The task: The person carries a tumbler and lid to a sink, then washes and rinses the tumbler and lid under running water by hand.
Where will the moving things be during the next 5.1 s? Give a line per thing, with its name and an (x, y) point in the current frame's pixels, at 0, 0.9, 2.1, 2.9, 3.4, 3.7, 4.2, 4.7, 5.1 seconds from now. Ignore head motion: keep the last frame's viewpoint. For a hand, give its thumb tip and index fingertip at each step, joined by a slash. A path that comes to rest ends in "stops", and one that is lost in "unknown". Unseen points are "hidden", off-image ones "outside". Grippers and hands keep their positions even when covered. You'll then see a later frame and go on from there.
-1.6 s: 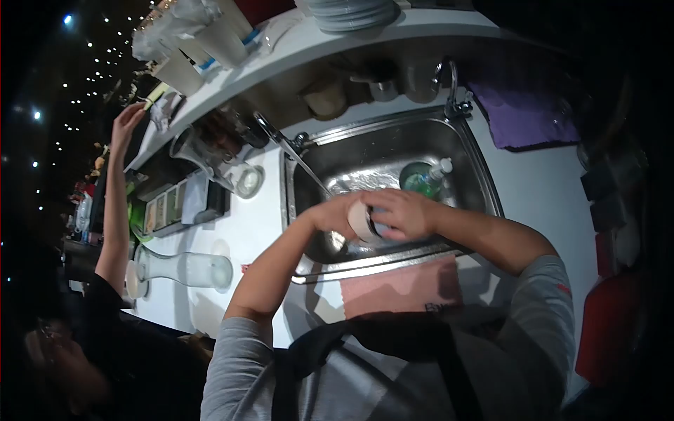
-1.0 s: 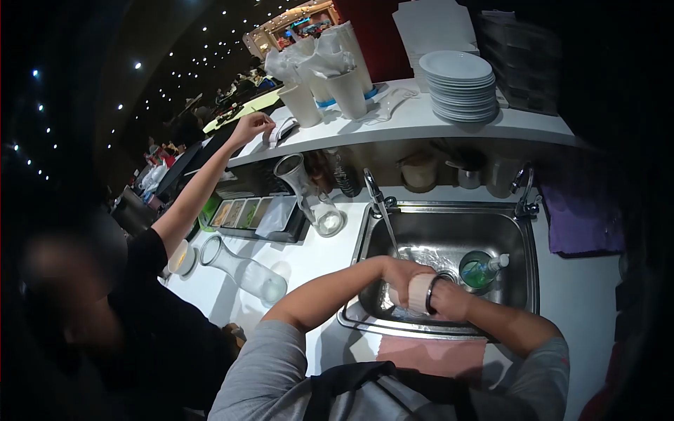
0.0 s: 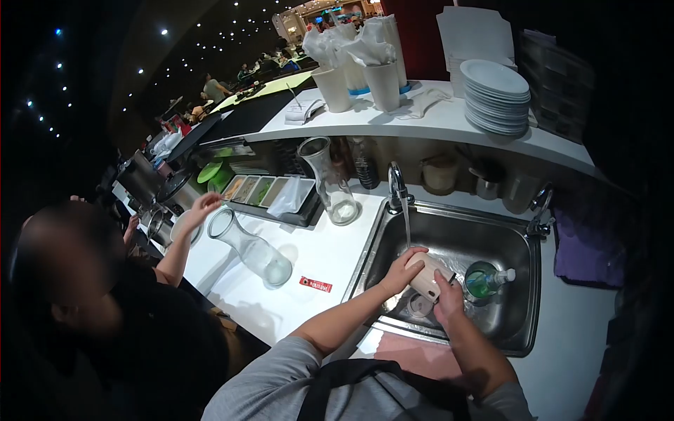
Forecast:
pale pink steel-lined tumbler: (429, 276) (423, 272) (432, 275) (424, 283) (422, 291) (422, 281) (420, 287) stops
blue-green scouring pad: hidden hidden hidden hidden (442, 320) (461, 281) (439, 276) (426, 289) (434, 279)
left hand: (424, 260)/(428, 250) (420, 252)/(420, 249) (433, 268)/(425, 250) (426, 279)/(428, 266) (417, 312)/(424, 263) (422, 309)/(426, 259) (422, 312)/(426, 269) stops
right hand: (434, 273)/(433, 273) (428, 277)/(427, 268) (448, 274)/(441, 264) (438, 284)/(430, 276) (436, 311)/(433, 297) (453, 295)/(462, 278) (429, 291)/(434, 276) (424, 298)/(430, 287) (424, 292)/(431, 282)

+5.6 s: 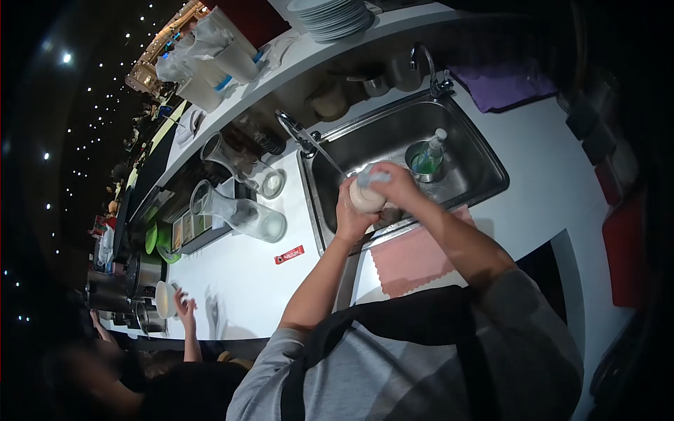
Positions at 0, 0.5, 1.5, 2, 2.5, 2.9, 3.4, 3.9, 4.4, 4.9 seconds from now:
pale pink steel-lined tumbler: (366, 196) (371, 199) (355, 186) (374, 196) (336, 157) (334, 181) (340, 181) (345, 181) (338, 185) (339, 183)
blue-green scouring pad: (373, 177) (364, 186) (375, 186) (376, 163) hidden hidden hidden hidden hidden hidden
left hand: (381, 211)/(354, 178) (385, 217)/(365, 181) (378, 208)/(349, 174) (385, 211)/(359, 177) (354, 169)/(322, 152) (355, 183)/(325, 170) (346, 166)/(330, 159) (342, 175)/(329, 177) (322, 182)/(338, 181) (324, 182)/(334, 179)
right hand: (367, 190)/(368, 177) (369, 185)/(369, 174) (375, 202)/(372, 191) (378, 170)/(378, 161) (410, 155)/(410, 154) (328, 170)/(331, 168) (327, 171)/(331, 162) (340, 166)/(341, 172) (329, 165)/(338, 169) (328, 166)/(337, 163)

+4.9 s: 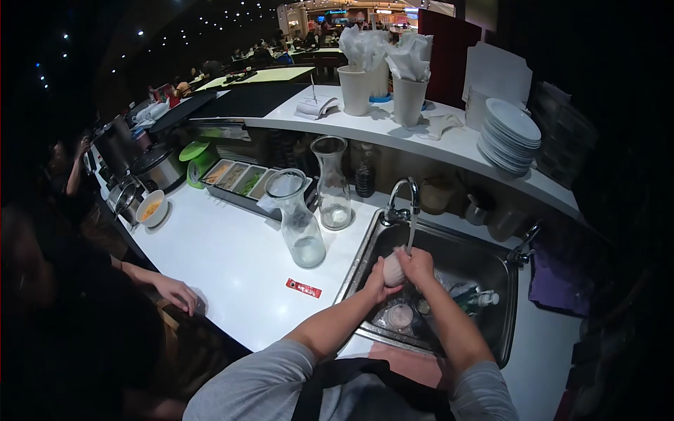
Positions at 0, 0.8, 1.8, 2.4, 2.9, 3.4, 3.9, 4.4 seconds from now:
pale pink steel-lined tumbler: (394, 269) (396, 269) (394, 275) (405, 282) (396, 275) (402, 271) (392, 275) (400, 298)
left hand: (383, 258)/(390, 261) (381, 251)/(399, 260) (385, 256)/(392, 258) (398, 266)/(400, 267) (402, 287)/(396, 267) (406, 291)/(397, 258) (377, 257)/(392, 263) (396, 277)/(390, 278)
right hand: (400, 252)/(406, 253) (397, 270)/(405, 256) (391, 271)/(393, 268) (415, 258)/(409, 266) (393, 259)/(398, 266) (397, 269)/(403, 262) (395, 276)/(401, 264) (400, 284)/(396, 278)

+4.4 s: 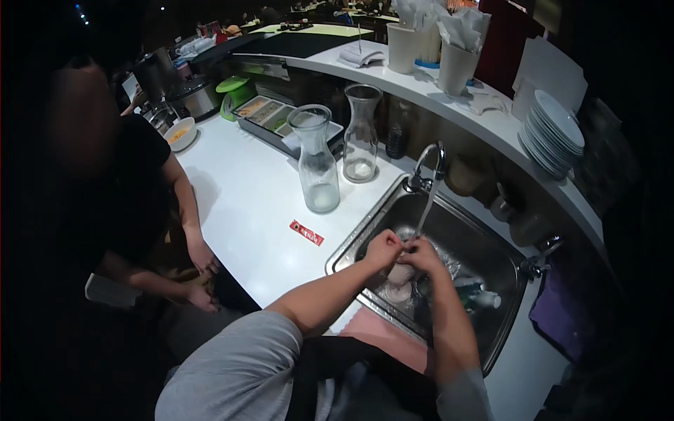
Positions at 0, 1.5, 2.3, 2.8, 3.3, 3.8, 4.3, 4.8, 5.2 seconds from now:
pale pink steel-lined tumbler: (402, 268) (410, 256) (411, 248) (410, 261) (404, 288) (340, 208) stops
round pink tumbler lid: (398, 290) (398, 290) (398, 290) (398, 290) (404, 267) (409, 242) (412, 247) (425, 255) (418, 260)
left hand: (404, 246)/(397, 245) (419, 245)/(414, 240) (407, 267)/(408, 226) (413, 236)/(416, 251) (408, 271)/(402, 264) (352, 234)/(321, 196) (358, 237)/(341, 209) (424, 273)/(429, 243) (415, 275)/(425, 253)
right hand: (406, 254)/(404, 248) (426, 231)/(417, 234) (420, 220)/(417, 226) (438, 280)/(440, 278) (391, 266)/(386, 272) (404, 256)/(411, 233) (426, 232)/(408, 236) (447, 247)/(428, 240) (432, 246)/(412, 243)

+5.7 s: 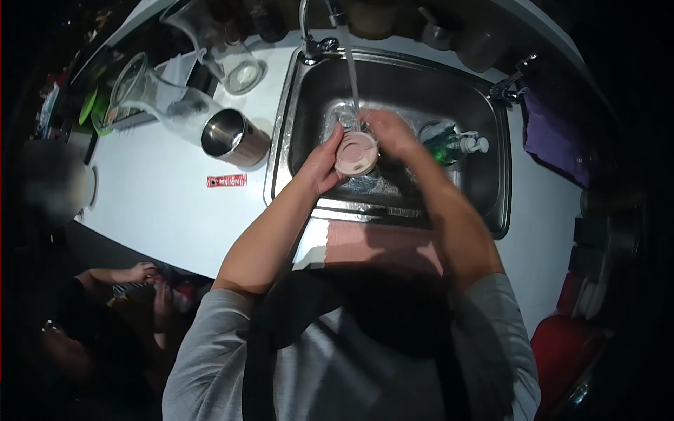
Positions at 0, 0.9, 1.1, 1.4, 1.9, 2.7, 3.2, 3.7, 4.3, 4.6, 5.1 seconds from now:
round pink tumbler lid: (356, 153) (338, 144) (341, 138) (340, 136) (327, 133) (337, 150) (348, 154) (348, 156) (348, 148) (341, 143) (334, 142)
blue-green scouring pad: hidden (355, 140) (356, 141) (357, 147) (333, 143) hidden hidden hidden (378, 176) (378, 153) (349, 132)
left hand: (343, 126)/(359, 132) (342, 126)/(333, 121) (345, 121)/(333, 117) (345, 119)/(330, 116) (335, 123)/(317, 121) (334, 127)/(323, 127) (340, 133)/(330, 131) (341, 138)/(336, 135) (344, 136)/(342, 123) (352, 153)/(335, 118) (351, 166)/(343, 127)
right hand: (367, 120)/(364, 114) (365, 155)/(349, 138) (365, 147)/(356, 134) (367, 143)/(362, 134) (346, 153)/(340, 145) (346, 148)/(339, 141) (358, 148)/(352, 140) (358, 153)/(355, 148) (373, 141)/(373, 136) (374, 133)/(374, 123) (352, 153)/(344, 147)

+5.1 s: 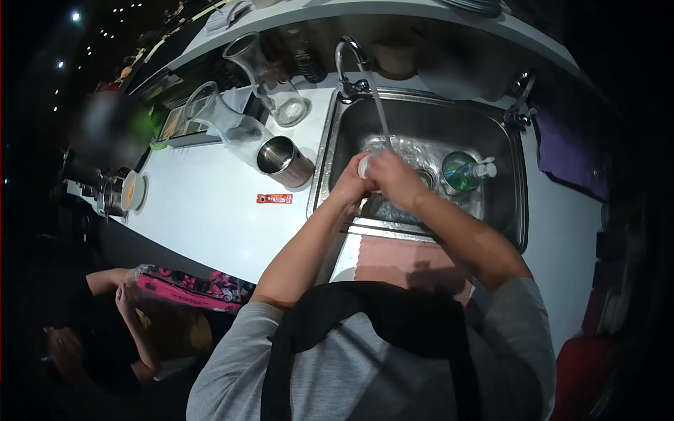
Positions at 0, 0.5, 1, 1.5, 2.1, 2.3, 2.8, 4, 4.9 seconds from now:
round pink tumbler lid: (366, 167) (371, 168) (369, 172) (373, 147) (375, 142) (377, 153) (383, 140) (374, 152) (370, 151)
blue-green scouring pad: (376, 154) (379, 169) (368, 177) (448, 134) (450, 159) (450, 167) stops
left hand: (381, 187)/(374, 156) (383, 186)/(368, 153) (377, 194)/(371, 163) (378, 147)/(374, 131) (367, 129)/(371, 123) (371, 136)/(373, 134) (366, 123)/(379, 122) (361, 131)/(376, 128) (360, 138)/(362, 134)
right hand: (381, 176)/(374, 170) (392, 167)/(386, 160) (384, 171)/(377, 165) (457, 141)/(453, 133) (428, 133)/(429, 127) (382, 133)/(381, 132) (377, 125)/(376, 129) (367, 131)/(373, 127) (377, 127)/(377, 127)

